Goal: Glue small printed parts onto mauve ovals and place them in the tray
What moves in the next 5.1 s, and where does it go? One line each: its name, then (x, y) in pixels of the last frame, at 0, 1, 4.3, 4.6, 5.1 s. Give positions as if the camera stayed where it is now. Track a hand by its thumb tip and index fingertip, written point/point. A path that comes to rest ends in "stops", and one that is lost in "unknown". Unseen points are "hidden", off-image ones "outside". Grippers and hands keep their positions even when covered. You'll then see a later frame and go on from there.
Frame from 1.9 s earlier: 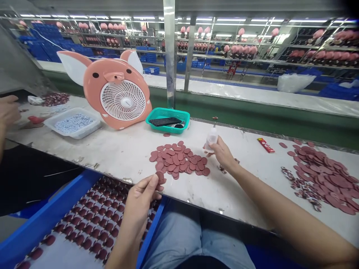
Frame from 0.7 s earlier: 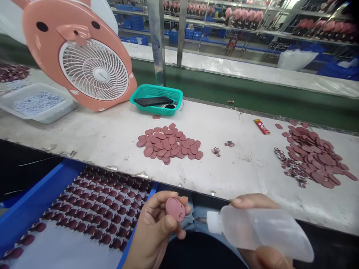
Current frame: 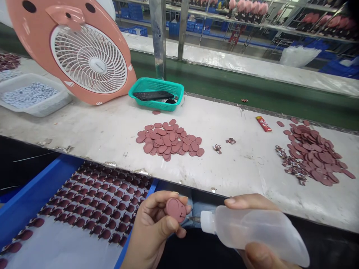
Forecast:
translucent glue bottle: (255, 232) (258, 229) (207, 122) stops
mauve oval: (176, 210) (174, 210) hidden (183, 210) (182, 210)
small printed part: (231, 140) (231, 140) (224, 148) (204, 197) (188, 206)
right hand: (251, 249)/(236, 204) (256, 241)/(239, 201) (224, 151)/(219, 149) (200, 206)/(198, 197) (188, 218)/(187, 208)

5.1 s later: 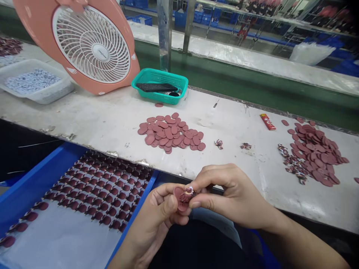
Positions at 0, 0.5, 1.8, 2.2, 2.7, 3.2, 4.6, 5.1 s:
mauve oval: (181, 199) (180, 199) (178, 205) (178, 204) (178, 200) (177, 199) (165, 206) (168, 163)
small printed part: (188, 194) (186, 197) (184, 207) (183, 205) (181, 202) (181, 201) (168, 208) (165, 174)
left hand: (181, 195)/(186, 194) (179, 192)/(185, 195) (175, 201)/(182, 197) (175, 202)/(183, 197) (178, 200)/(183, 194) (178, 198)/(183, 192) (158, 207)/(173, 200) (169, 181)/(163, 177)
right hand: (187, 206)/(186, 196) (185, 206)/(186, 202) (184, 218)/(178, 212) (187, 216)/(177, 198) (182, 208)/(179, 208) (183, 208)/(180, 206) (170, 219)/(163, 209) (173, 177)/(170, 170)

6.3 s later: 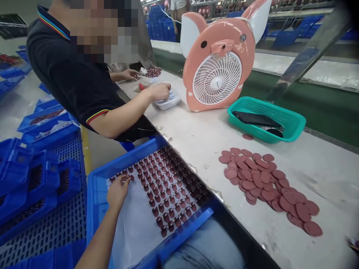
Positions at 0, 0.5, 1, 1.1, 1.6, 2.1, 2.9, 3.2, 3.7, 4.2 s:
translucent glue bottle: (328, 191) (328, 191) (328, 191) (328, 191) outside outside hidden hidden hidden hidden

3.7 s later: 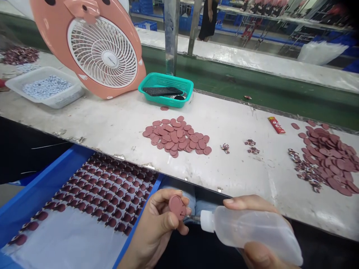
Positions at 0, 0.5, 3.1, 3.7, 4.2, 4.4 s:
translucent glue bottle: (252, 231) (255, 232) (217, 123) stops
mauve oval: (177, 207) (177, 207) hidden (189, 208) (188, 206) (187, 205)
small printed part: (225, 148) (225, 148) (222, 157) (194, 199) (191, 202) (191, 202)
right hand: (254, 254)/(234, 204) (257, 258)/(234, 206) (228, 156)/(222, 156) (201, 208)/(199, 200) (198, 211)/(199, 205) (198, 210)/(200, 208)

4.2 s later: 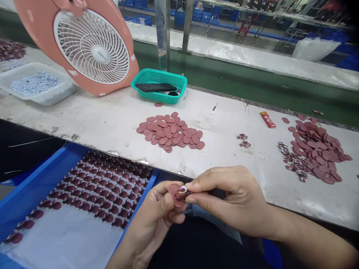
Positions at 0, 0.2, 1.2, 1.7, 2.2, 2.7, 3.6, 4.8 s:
mauve oval: (177, 195) (177, 195) (174, 204) (169, 206) (169, 205) (169, 202) (144, 168) (59, 216)
small printed part: (182, 192) (181, 192) (177, 210) (172, 208) (170, 209) (170, 206) (128, 182) (52, 221)
left hand: (175, 192)/(180, 187) (173, 191)/(179, 187) (172, 209)/(179, 199) (164, 207)/(173, 200) (166, 204)/(174, 196) (166, 200)/(173, 194) (142, 179)/(144, 178) (61, 212)/(55, 213)
right hand: (186, 199)/(186, 193) (186, 198)/(187, 195) (188, 215)/(184, 214) (185, 215)/(172, 202) (179, 213)/(172, 210) (178, 210)/(173, 209) (151, 182)/(143, 179) (168, 186)/(163, 187)

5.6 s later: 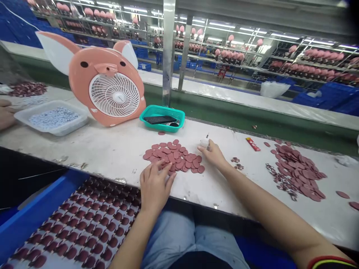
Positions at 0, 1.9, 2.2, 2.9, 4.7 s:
translucent glue bottle: (204, 144) (243, 208) (251, 242) (243, 239) (204, 143)
mauve oval: hidden (168, 216) (175, 220) (176, 220) hidden
left hand: (173, 174)/(172, 165) (165, 216)/(166, 204) (174, 221)/(172, 208) (174, 223)/(173, 208) unknown
right hand: (199, 145)/(201, 142) (240, 216)/(225, 194) (255, 260)/(229, 215) (231, 238)/(219, 207) (214, 138)/(208, 137)

